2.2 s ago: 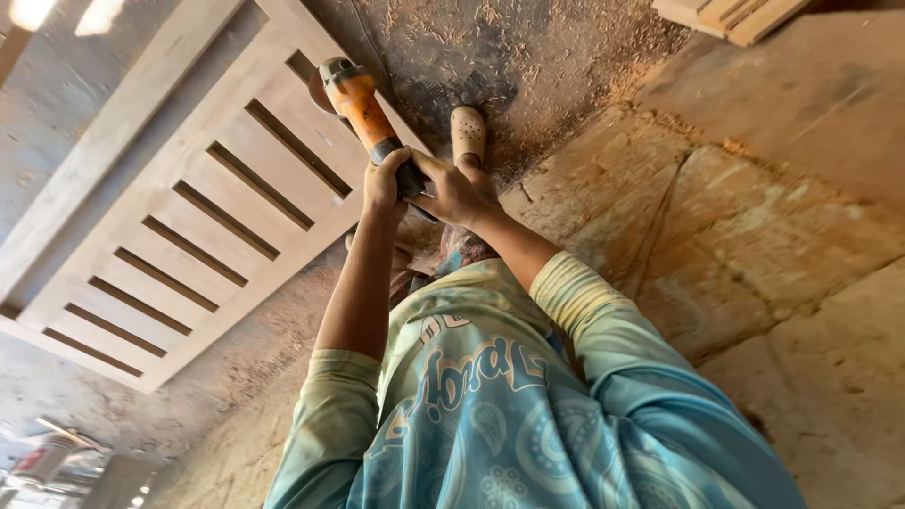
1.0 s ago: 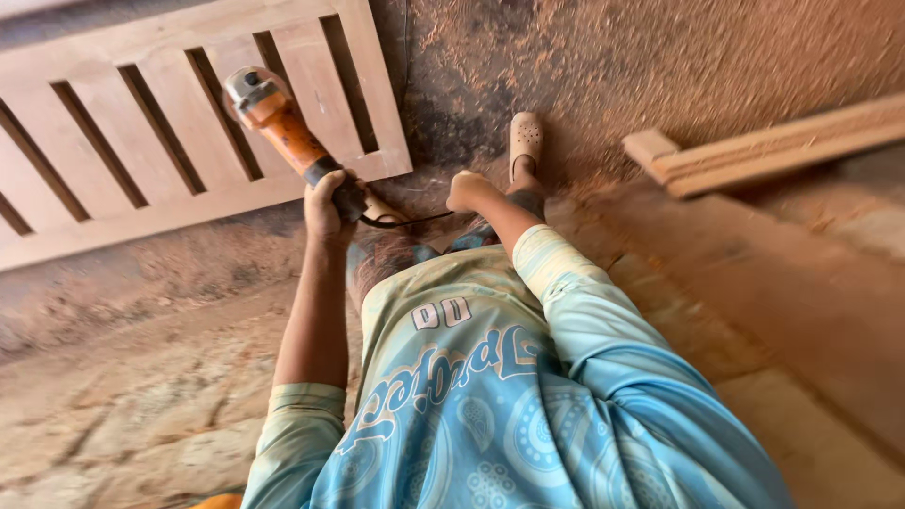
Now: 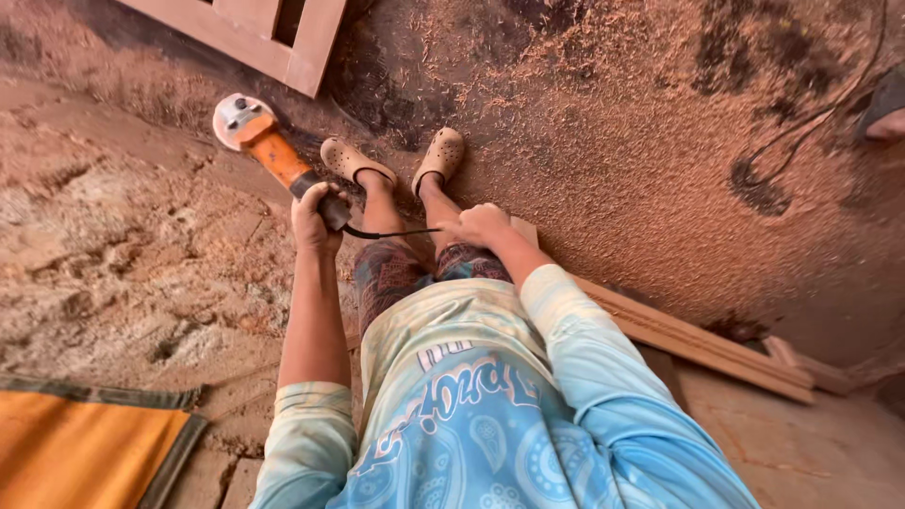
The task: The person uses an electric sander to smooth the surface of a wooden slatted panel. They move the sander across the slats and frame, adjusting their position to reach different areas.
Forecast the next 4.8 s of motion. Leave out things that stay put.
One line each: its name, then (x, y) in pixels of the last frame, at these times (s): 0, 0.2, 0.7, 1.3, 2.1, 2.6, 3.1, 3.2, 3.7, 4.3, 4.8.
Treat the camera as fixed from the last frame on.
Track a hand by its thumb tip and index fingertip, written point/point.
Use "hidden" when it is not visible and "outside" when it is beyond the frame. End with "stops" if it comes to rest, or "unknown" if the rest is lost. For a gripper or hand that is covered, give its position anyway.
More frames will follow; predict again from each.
orange corded electric disc sander: (277, 156) (290, 161) (270, 148) (256, 20) hidden hidden outside outside outside outside outside
left hand: (321, 184)/(319, 181) (336, 187)/(336, 184) (323, 195)/(315, 188) (300, 152)/(268, 106) (246, 149)/(268, 178) outside outside outside (44, 137)/(65, 136) (15, 59)/(38, 61) outside
right hand: (441, 225)/(470, 232) (486, 232)/(521, 241) (406, 151)/(426, 158) (267, 63)/(260, 66) (253, 19)/(249, 14) (276, 10)/(276, 6) outside outside (158, 49)/(163, 14) (172, 28)/(183, 11) (105, 4)/outside

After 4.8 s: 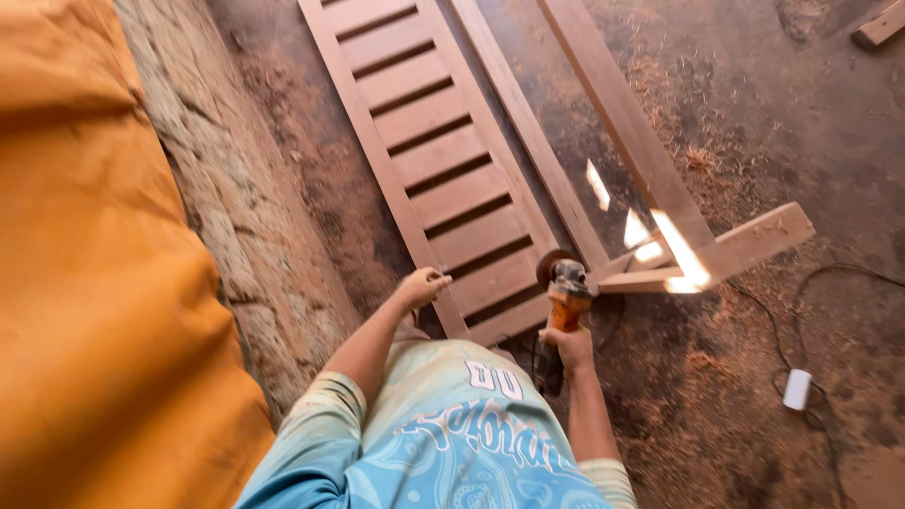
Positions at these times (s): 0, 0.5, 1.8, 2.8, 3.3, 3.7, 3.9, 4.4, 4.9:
orange corded electric disc sander: (563, 317) (526, 275) (400, 125) (379, 117) (369, 135) (380, 144) (403, 145) (439, 137) (454, 150)
left hand: (452, 280)/(443, 282) (427, 245)/(421, 247) (287, 94)/(284, 107) (270, 23)/(273, 32) (246, 3)/(246, 9) (275, 11)/(272, 13) (310, 15)/(308, 22) (421, 134)/(425, 148) (439, 150)/(436, 159)
right hand: (545, 332)/(548, 327) (503, 289)/(512, 286) (380, 140)/(391, 149) (360, 108)/(369, 121) (353, 122)/(359, 134) (361, 131)/(369, 145) (385, 135)/(391, 148) (426, 125)/(434, 131) (458, 141)/(459, 145)

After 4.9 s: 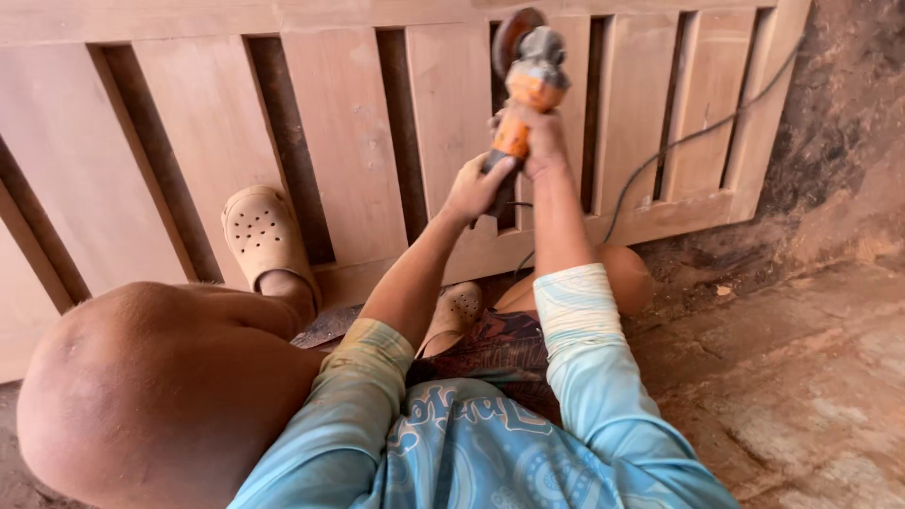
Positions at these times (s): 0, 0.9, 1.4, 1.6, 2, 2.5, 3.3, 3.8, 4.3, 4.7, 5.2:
orange corded electric disc sander: (518, 124) (473, 109) (480, 101) (479, 117) (428, 94) (320, 40) (513, 40) (314, 39) (467, 33) (523, 31) (337, 24)
left hand: (508, 164)/(505, 171) (441, 195)/(444, 193) (442, 192)/(449, 181) (459, 207)/(465, 190) (360, 223)/(362, 214) (240, 128)/(245, 131) (161, 47)/outside (128, 53)/(61, 23) (143, 54)/(73, 16) (143, 57)/(76, 16) (171, 55)/(105, 17)
right hand: (512, 105)/(504, 104) (465, 94)/(468, 90) (477, 81)/(478, 80) (468, 93)/(473, 84) (406, 83)/(415, 72) (304, 60)/(338, 45) (491, 19)/(504, 19) (291, 35)/(319, 27) (445, 21)/(473, 15) (504, 16)/(520, 11) (324, 34)/(351, 18)

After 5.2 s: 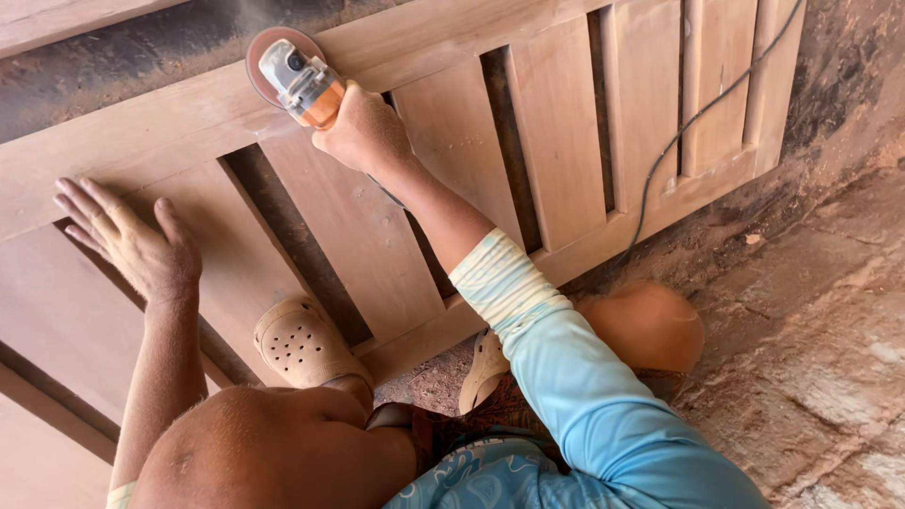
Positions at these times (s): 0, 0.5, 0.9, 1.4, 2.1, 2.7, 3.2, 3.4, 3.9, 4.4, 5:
orange corded electric disc sander: (331, 116) (526, 98) (494, 106) (493, 111) (520, 92) (609, 79) (602, 74) (596, 77) (589, 79) (589, 83) (557, 97)
left hand: (162, 199)/(81, 184) (167, 201)/(88, 180) (171, 199)/(95, 173) (163, 205)/(85, 179) (151, 201)/(72, 198) (138, 218)/(95, 212) unknown
right hand: (321, 133)/(344, 103) (497, 90)/(514, 81) (469, 103)/(482, 93) (466, 107)/(479, 93) (498, 83)/(521, 68) (592, 53)/(597, 58) (581, 53)/(588, 59) (583, 54)/(590, 59) (570, 61)/(579, 62) (567, 75)/(583, 63) (540, 94)/(560, 72)

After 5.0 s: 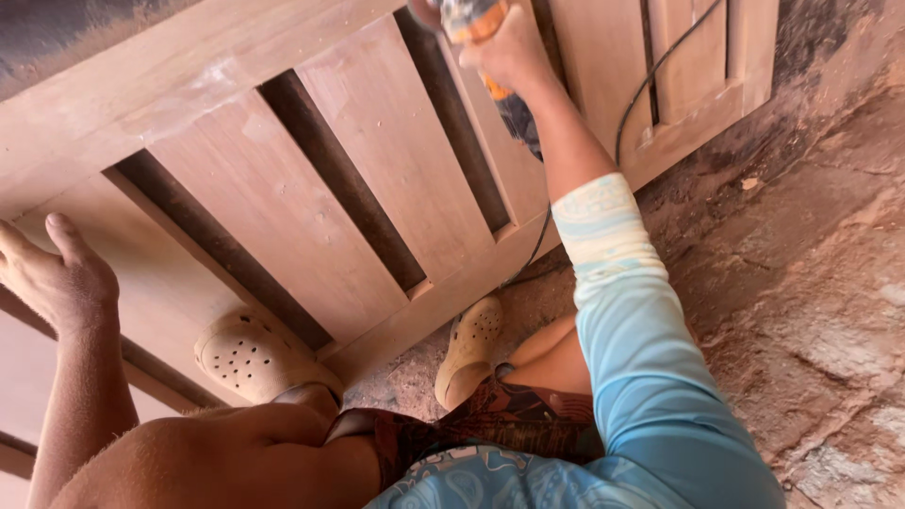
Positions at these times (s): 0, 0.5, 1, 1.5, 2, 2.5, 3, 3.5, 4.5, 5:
orange corded electric disc sander: (489, 51) (518, 26) (425, 54) (359, 102) (429, 68) (388, 108) (423, 166) (409, 155) (384, 129) (398, 99)
right hand: (468, 49)/(488, 19) (492, 12)/(507, 2) (396, 50)/(425, 30) (328, 107)/(355, 83) (395, 66)/(401, 54) (358, 114)/(389, 83) (392, 168)/(410, 151) (382, 154)/(402, 141) (362, 129)/(388, 106) (371, 100)/(381, 89)

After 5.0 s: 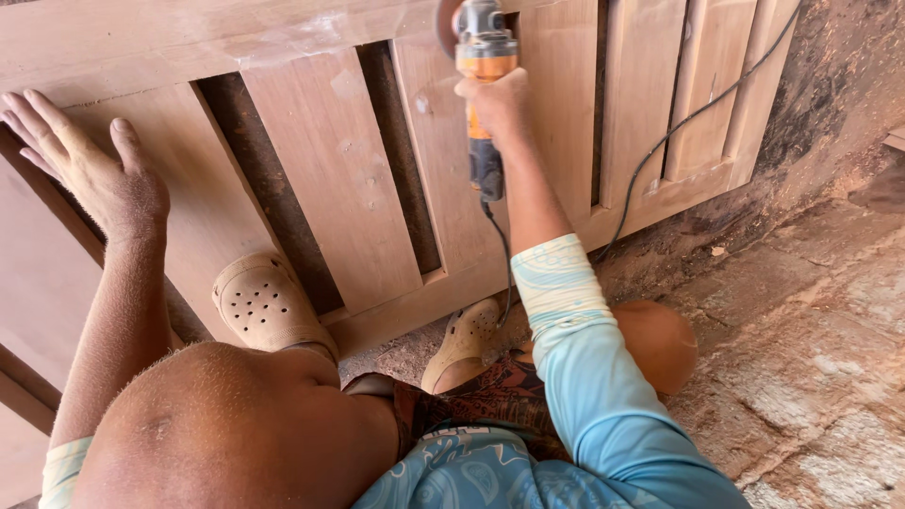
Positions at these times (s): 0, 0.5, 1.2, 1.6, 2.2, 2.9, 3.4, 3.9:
orange corded electric disc sander: (485, 93) (490, 76) (329, 109) (291, 121) (368, 121) (296, 131) (394, 112) (329, 130)
left hand: (116, 146)/(27, 104) (109, 147)/(17, 116) (226, 203)/(193, 172) (208, 201)/(172, 170) (196, 196)/(157, 166) (183, 196)/(144, 165) (165, 196)/(125, 160) (159, 191)/(120, 155)
right hand: (462, 87)/(472, 80) (459, 63)/(466, 55) (295, 112)/(328, 90) (267, 124)/(287, 101) (337, 110)/(354, 104) (262, 131)/(293, 111) (357, 104)/(372, 94) (302, 135)/(319, 114)

